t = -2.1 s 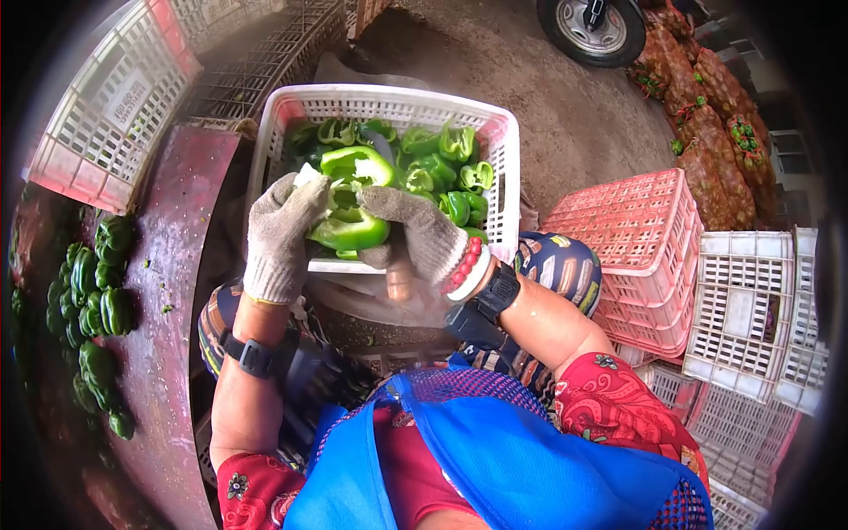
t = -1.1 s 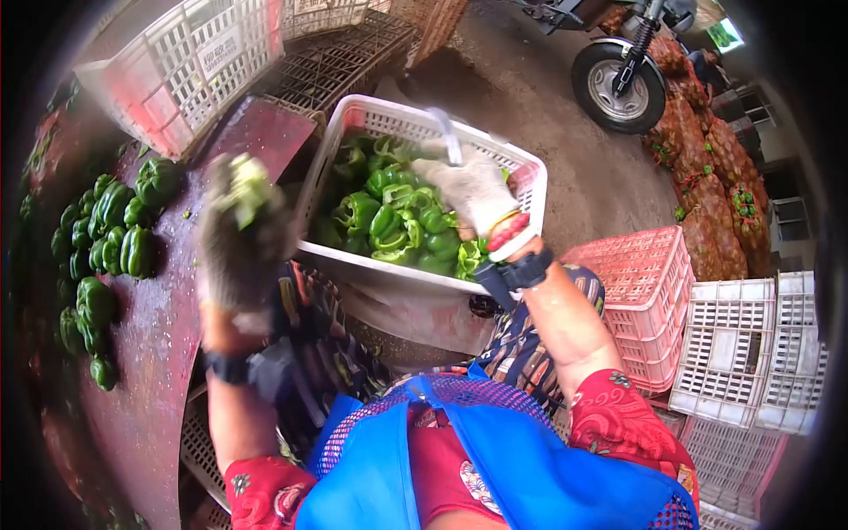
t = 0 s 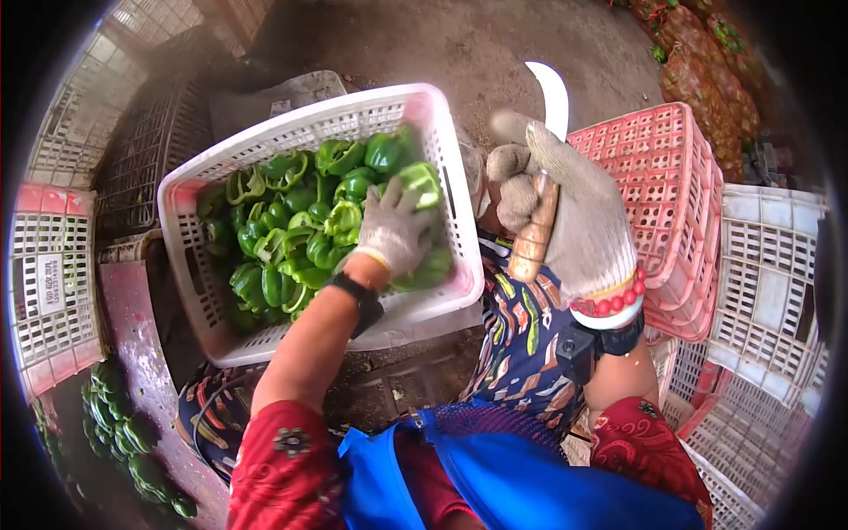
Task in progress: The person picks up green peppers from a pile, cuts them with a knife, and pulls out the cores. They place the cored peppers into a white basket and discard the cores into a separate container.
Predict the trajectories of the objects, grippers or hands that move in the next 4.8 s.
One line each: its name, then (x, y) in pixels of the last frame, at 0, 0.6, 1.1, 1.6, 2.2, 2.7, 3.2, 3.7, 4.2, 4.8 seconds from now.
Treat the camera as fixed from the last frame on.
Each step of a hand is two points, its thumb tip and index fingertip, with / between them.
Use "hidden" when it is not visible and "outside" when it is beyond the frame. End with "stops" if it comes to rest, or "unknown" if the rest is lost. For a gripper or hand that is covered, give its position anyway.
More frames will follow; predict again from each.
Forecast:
curved knife with wooden handle: (550, 166) (509, 203) (470, 208) (499, 190) (490, 212) (461, 211) (435, 228) (430, 214) (413, 226) (430, 234)
left hand: (429, 237)/(429, 209) (238, 279)/(228, 266) (285, 321)/(251, 278) (269, 291)/(248, 256) (245, 286)/(224, 277) (259, 297)/(228, 258) (260, 292)/(234, 251) (313, 224)/(274, 197) (273, 247)/(229, 233) (243, 276)/(221, 275)
right hand: (539, 138)/(498, 136) (490, 178)/(450, 171) (441, 189)/(417, 182) (473, 180)/(450, 171) (460, 213)/(439, 190) (426, 220)/(417, 191) (385, 241)/(385, 215) (382, 229)/(385, 200) (373, 246)/(375, 221) (385, 250)/(382, 222)

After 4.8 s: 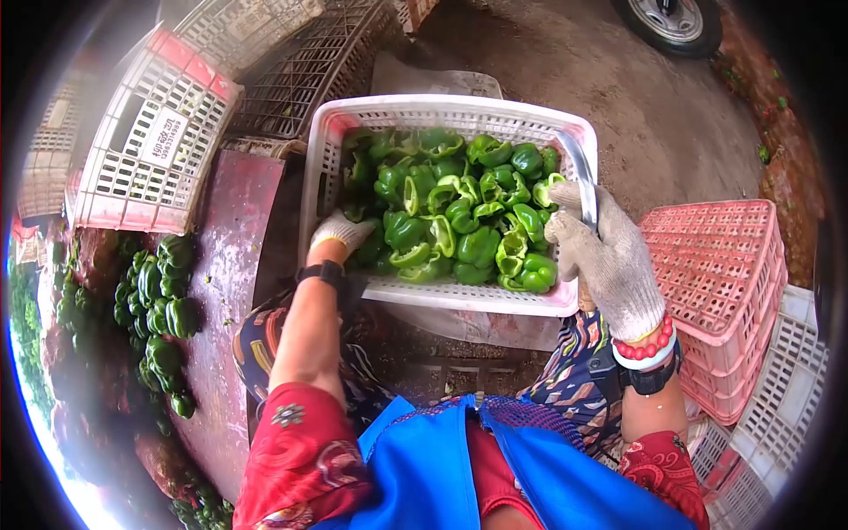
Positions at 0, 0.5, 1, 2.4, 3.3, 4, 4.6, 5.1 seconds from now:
curved knife with wooden handle: (590, 223) (579, 231) (572, 233) (450, 214) (446, 216) (481, 194) (467, 191) (456, 211)
green bell pepper: (183, 317) (183, 317) (183, 317) (183, 314) (385, 209) (305, 183) (412, 192) (419, 221)
left hand: (367, 218)/(341, 210) (342, 207)/(327, 205) (383, 219)/(370, 209) (194, 317)/(175, 320) (374, 216)/(397, 183) (302, 160)/(316, 159) (404, 212)/(397, 163) (416, 233)/(410, 210)
right hand: (558, 220)/(554, 203) (542, 227)/(540, 209) (537, 232)/(535, 212) (432, 203)/(428, 216) (399, 244)/(404, 226) (425, 225)/(443, 161) (437, 204)/(443, 187) (425, 229)/(423, 203)

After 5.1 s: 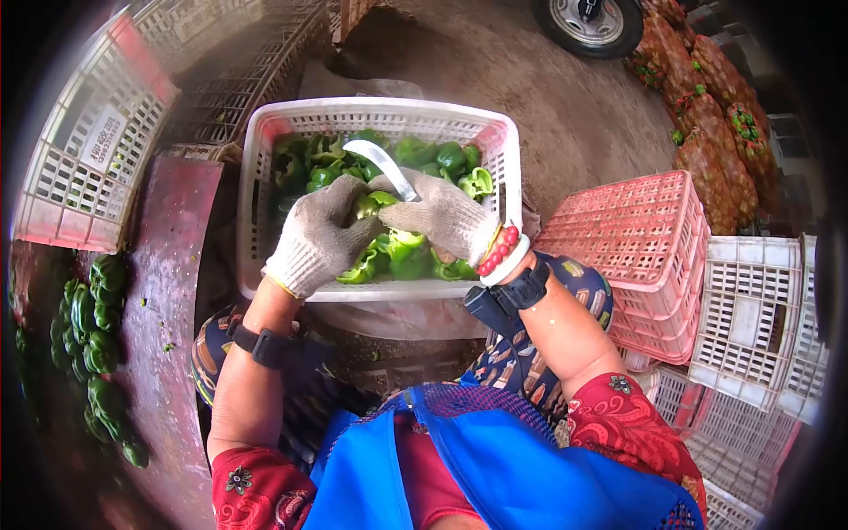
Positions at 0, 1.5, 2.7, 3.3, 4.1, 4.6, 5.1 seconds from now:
curved knife with wooden handle: (408, 195) (394, 176) (377, 215) (395, 198) (484, 153) (412, 196) (429, 215)
large green bell pepper: (109, 273) (118, 280) (336, 194) (348, 206) (300, 179) (357, 175) (387, 227)
pale seedy pepper core: hidden hidden hidden hidden (310, 155) (346, 159) (374, 217)
left hand: (371, 219)/(362, 199) (131, 298)/(102, 264) (355, 222)/(306, 199) (359, 236)/(325, 192) (333, 198)/(288, 156) (326, 176)/(335, 146) (382, 230)/(364, 228)
right hand: (382, 213)/(374, 191) (374, 179)/(367, 176) (380, 227)/(393, 150) (361, 225)/(356, 196) (461, 147)/(441, 142) (383, 187)/(371, 191) (394, 232)/(384, 210)

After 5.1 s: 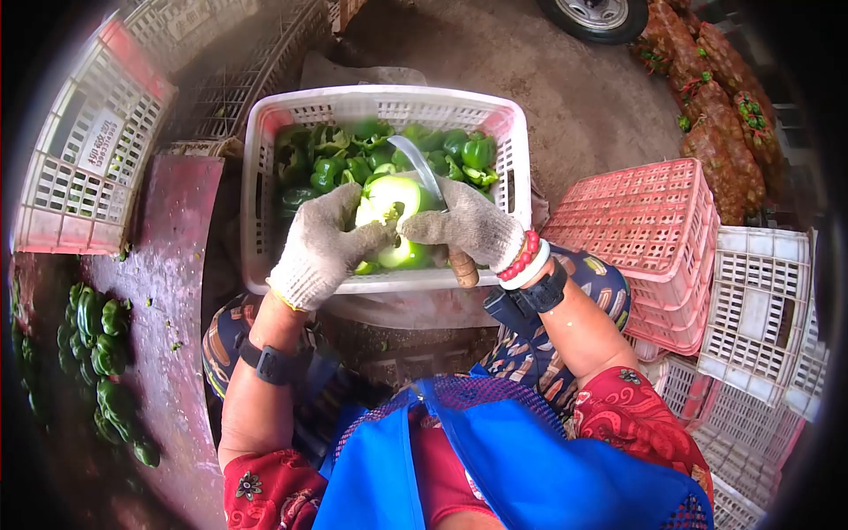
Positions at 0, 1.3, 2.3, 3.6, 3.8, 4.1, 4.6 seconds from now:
curved knife with wooden handle: (439, 205) (385, 217) (349, 225) (364, 213) (377, 225) (401, 190) (409, 194)
large green bell pepper: (395, 219) (321, 246) hidden hidden hidden hidden hidden
pale seedy pepper core: (382, 209) (153, 265) hidden hidden hidden hidden hidden
small green bell pepper: (114, 317) (114, 317) (141, 249) (320, 192) (304, 184) (351, 211) (352, 213)
left hand: (390, 222)/(371, 220) (138, 272)/(178, 275) (121, 282)/(136, 264) (334, 225)/(295, 195) (314, 211)/(277, 184) (345, 242)/(317, 196) (360, 231)/(349, 212)
right hand: (403, 224)/(391, 201) (346, 220)/(354, 212) (327, 247)/(332, 253) (363, 225)/(364, 155) (381, 237)/(376, 183) (374, 198)/(367, 176) (375, 192)/(362, 214)

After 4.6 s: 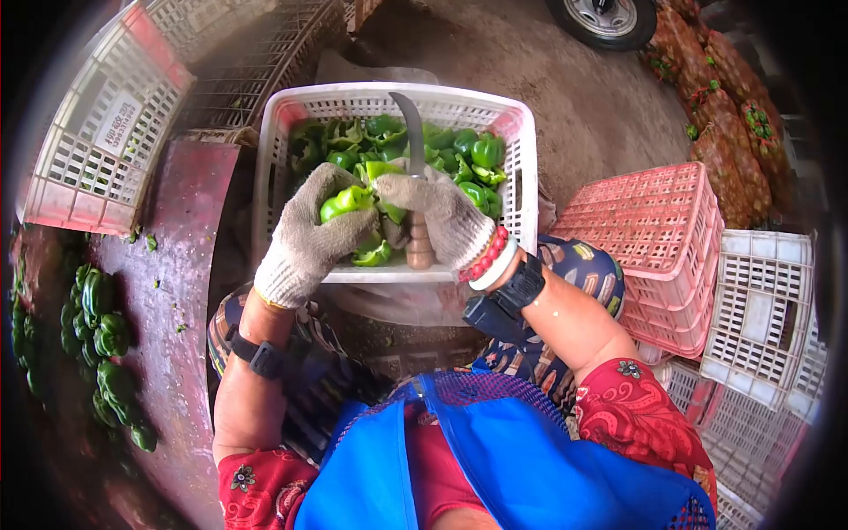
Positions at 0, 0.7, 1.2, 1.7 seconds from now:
curved knife with wooden handle: (417, 179) (429, 161) (414, 187) (423, 176)
small green bell pepper: (363, 196) (377, 162) (372, 192) (384, 186)
left hand: (369, 213)/(360, 195) (356, 176)/(357, 147) (372, 196)/(364, 199) (386, 185)/(376, 185)
right hand: (385, 174)/(372, 197) (394, 163)/(383, 149) (387, 185)/(374, 192) (392, 176)/(381, 191)

